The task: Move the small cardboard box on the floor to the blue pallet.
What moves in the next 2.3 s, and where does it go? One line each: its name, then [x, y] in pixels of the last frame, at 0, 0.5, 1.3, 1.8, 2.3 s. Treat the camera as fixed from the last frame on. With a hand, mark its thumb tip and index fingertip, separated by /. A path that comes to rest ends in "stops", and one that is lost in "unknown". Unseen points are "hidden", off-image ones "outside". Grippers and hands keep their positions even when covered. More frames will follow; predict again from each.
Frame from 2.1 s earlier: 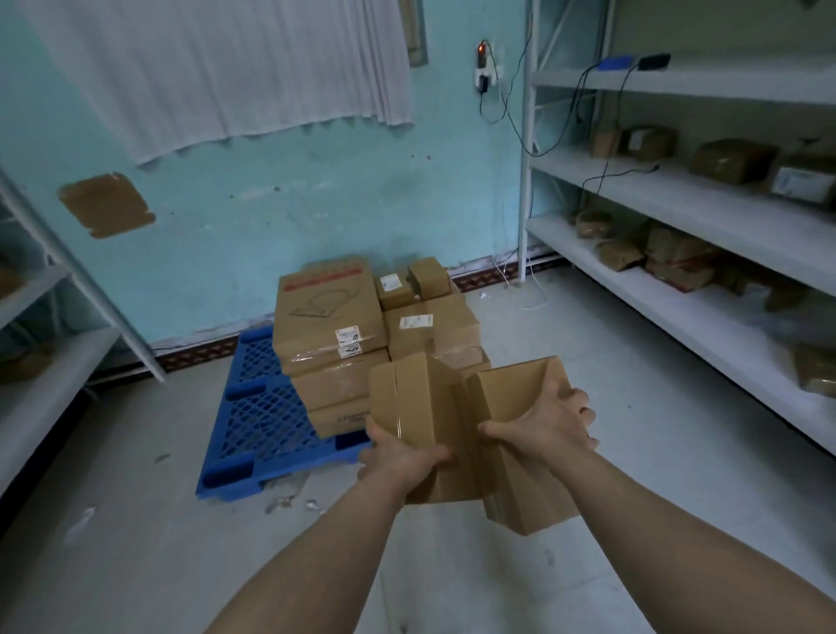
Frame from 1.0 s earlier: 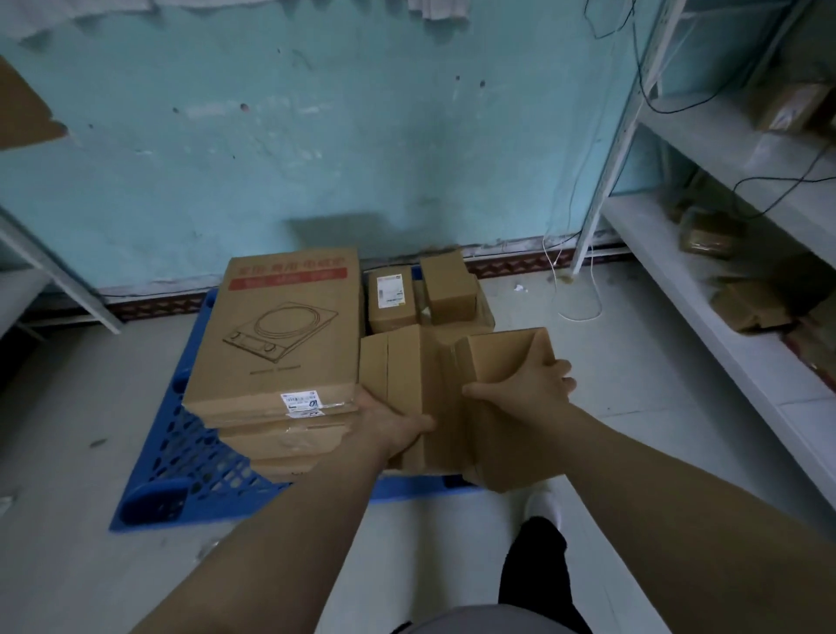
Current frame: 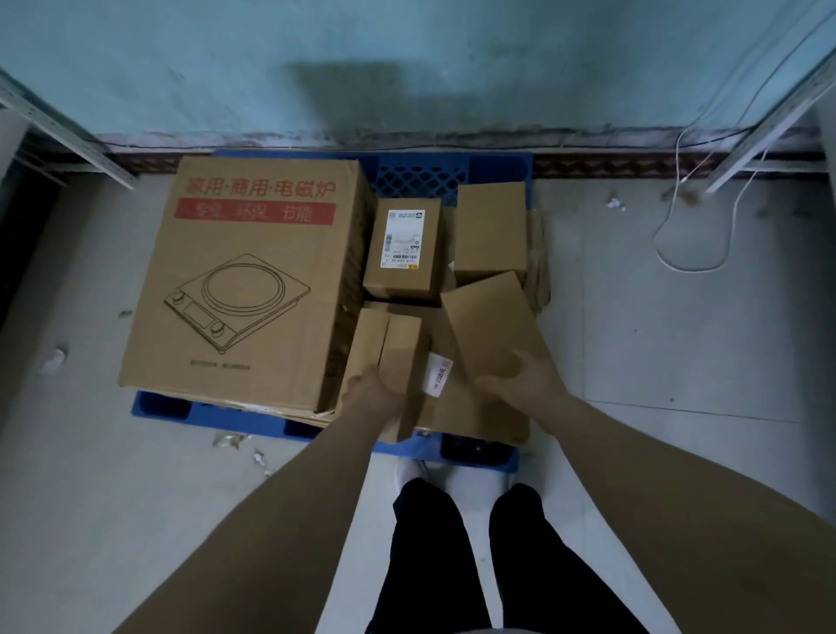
left hand: [406, 392]/[374, 368] [391, 358]/[399, 348] [311, 449]/[316, 439] [113, 618]/[134, 583] outside
right hand: [472, 374]/[510, 351] [514, 353]/[502, 352] [487, 396]/[474, 393] [323, 581]/[307, 590] outside

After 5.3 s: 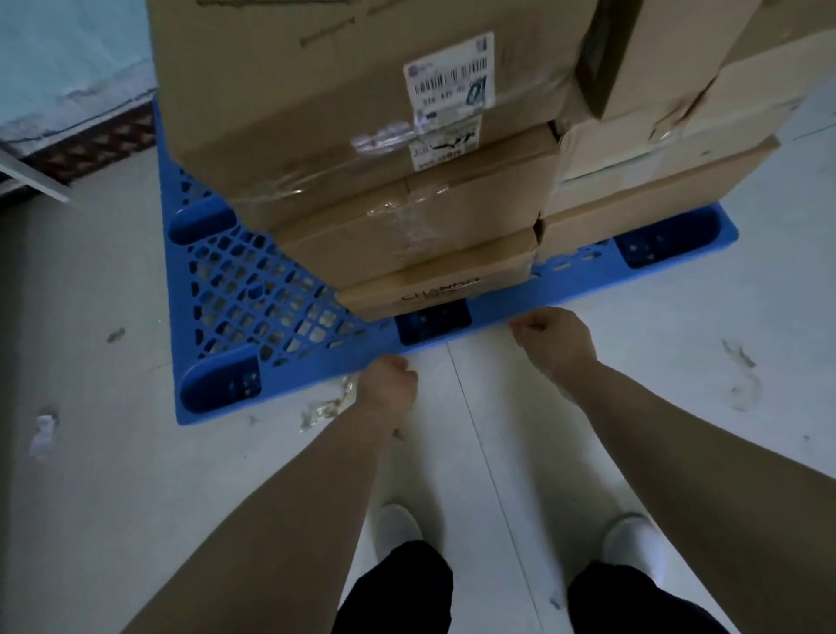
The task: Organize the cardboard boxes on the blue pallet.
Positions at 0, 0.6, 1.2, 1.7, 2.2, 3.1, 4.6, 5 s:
CHANDO cardboard box: [438, 281] [432, 268] [435, 276] [441, 294] [446, 301] [454, 315] stops
left hand: [409, 378]/[410, 375] [372, 328]/[376, 322] [370, 317]/[344, 304] [377, 337]/[348, 331] [380, 340]/[355, 338] [328, 261]/[289, 267] [347, 259]/[285, 259] [356, 282]/[328, 270]
right hand: [520, 324]/[508, 321] [514, 289]/[519, 282] [515, 282]/[533, 249] [527, 297]/[541, 268] [529, 301]/[541, 274] [504, 225]/[520, 186] [523, 205]/[551, 163] [527, 219]/[550, 182]

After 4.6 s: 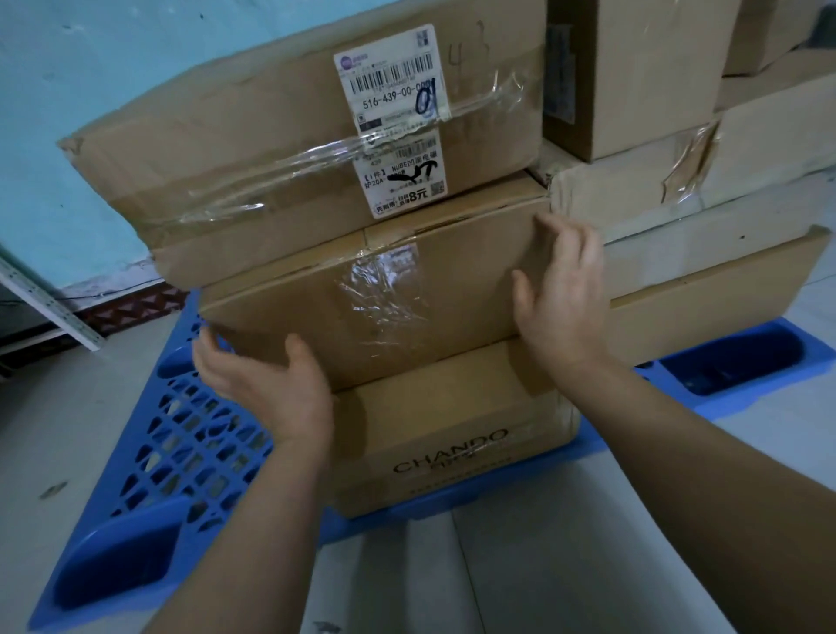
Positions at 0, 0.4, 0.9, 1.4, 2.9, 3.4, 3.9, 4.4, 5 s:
large brown cardboard box with clear tape: [385, 294] [383, 296] [388, 308] [393, 319] [396, 356] stops
large induction cooker box: [327, 144] [327, 144] [324, 164] [320, 176] [335, 163] [339, 161] [338, 175] [456, 171] [456, 171]
left hand: [289, 337]/[208, 331] [313, 389]/[283, 375] [313, 406]/[278, 394] [318, 436]/[274, 421] [275, 398]/[186, 382] [165, 286]/[103, 276] [161, 318]/[82, 306] [263, 413]/[254, 410] [612, 438]/[611, 409]
right hand: [517, 270]/[541, 215] [528, 302]/[551, 259] [544, 336]/[559, 273] [558, 356]/[573, 307] [565, 313]/[607, 243] [542, 189]/[616, 104] [561, 220]/[623, 143] [582, 265]/[630, 195] [691, 392]/[674, 360]

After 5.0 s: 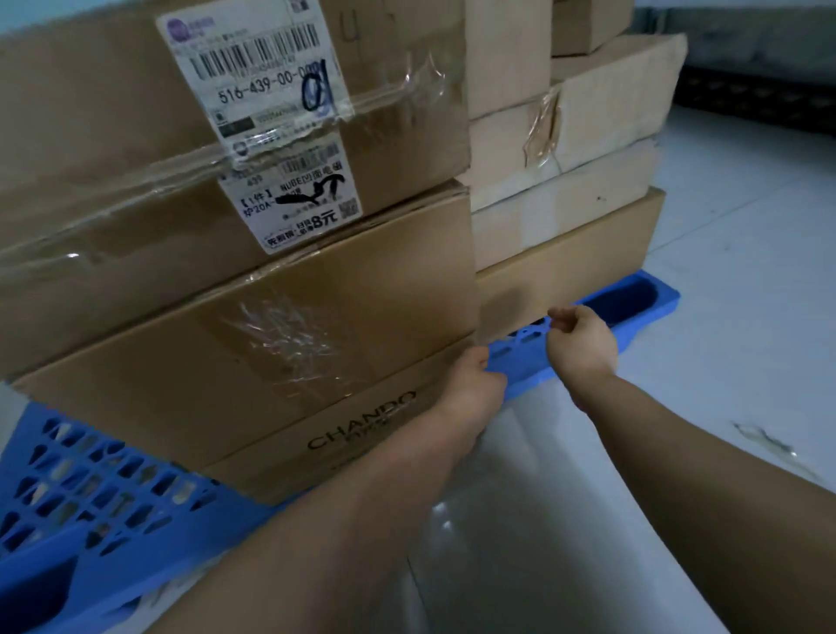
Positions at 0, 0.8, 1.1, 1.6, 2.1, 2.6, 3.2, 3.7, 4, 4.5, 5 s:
flat smooth brown cardboard box: [568, 268] [568, 268] [568, 268] [613, 240] [565, 260] [554, 263] [572, 274] [587, 297] [589, 296] [611, 291] [611, 291]
flat worn pale cardboard box: [564, 203] [564, 203] [564, 203] [564, 203] [564, 203] [564, 203] [564, 203] [564, 203] [564, 203] [564, 203] [585, 232]
left hand: [499, 380]/[500, 357] [565, 328]/[538, 313] [556, 319]/[529, 318] [620, 247]/[627, 207] [531, 322]/[495, 316] [501, 333]/[452, 333] [515, 348]/[466, 349] [528, 375]/[486, 378] [540, 366]/[486, 371] [542, 332]/[495, 319] [515, 303]/[466, 288]
right hand: [563, 333]/[550, 309] [633, 286]/[630, 275] [615, 255]/[618, 243] [647, 243]/[670, 228] [620, 240]/[647, 219] [626, 251]/[647, 223] [669, 271]/[670, 231] [695, 284]/[690, 247] [683, 287]/[688, 247] [696, 198]/[705, 171] [691, 197]/[689, 170]

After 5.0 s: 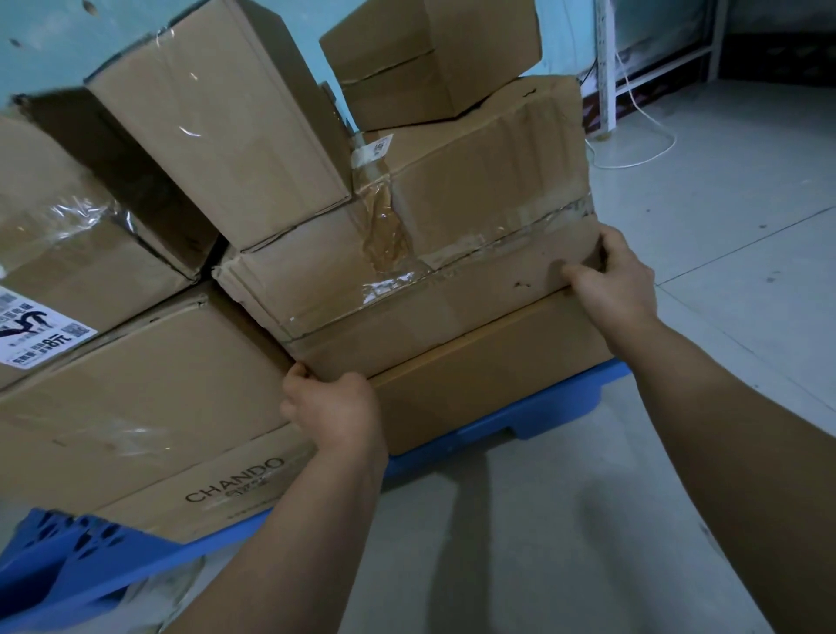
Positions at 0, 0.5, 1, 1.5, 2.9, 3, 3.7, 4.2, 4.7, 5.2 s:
flat worn pale cardboard box: [451, 298] [465, 297] [466, 301] [466, 309] stops
left hand: [339, 385]/[301, 366] [358, 372]/[315, 352] [352, 389]/[337, 389] [476, 409]/[488, 388] unknown
right hand: [561, 260]/[585, 219] [569, 261]/[595, 231] [554, 277]/[618, 226] [589, 350]/[585, 327] unknown

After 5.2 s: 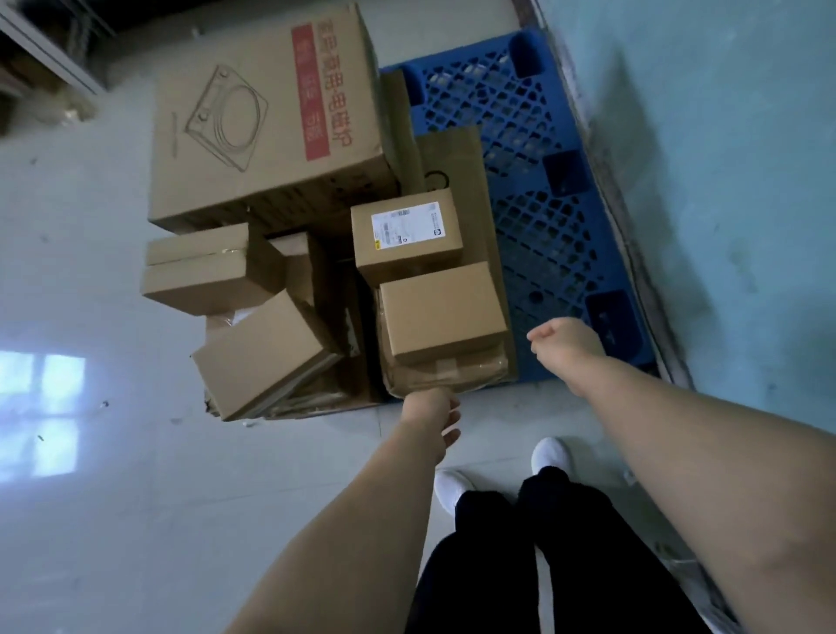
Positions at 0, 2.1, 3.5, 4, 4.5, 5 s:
flat smooth brown cardboard box: [352, 396] [352, 396] [352, 396] [352, 396] [352, 396] [365, 372]
long flat cardboard box with black mark: [464, 196] [472, 273] [410, 193] hidden hidden hidden
left hand: [452, 400]/[458, 397] [466, 370]/[458, 359] unknown
right hand: [545, 340]/[526, 335] [477, 276]/[476, 270] unknown

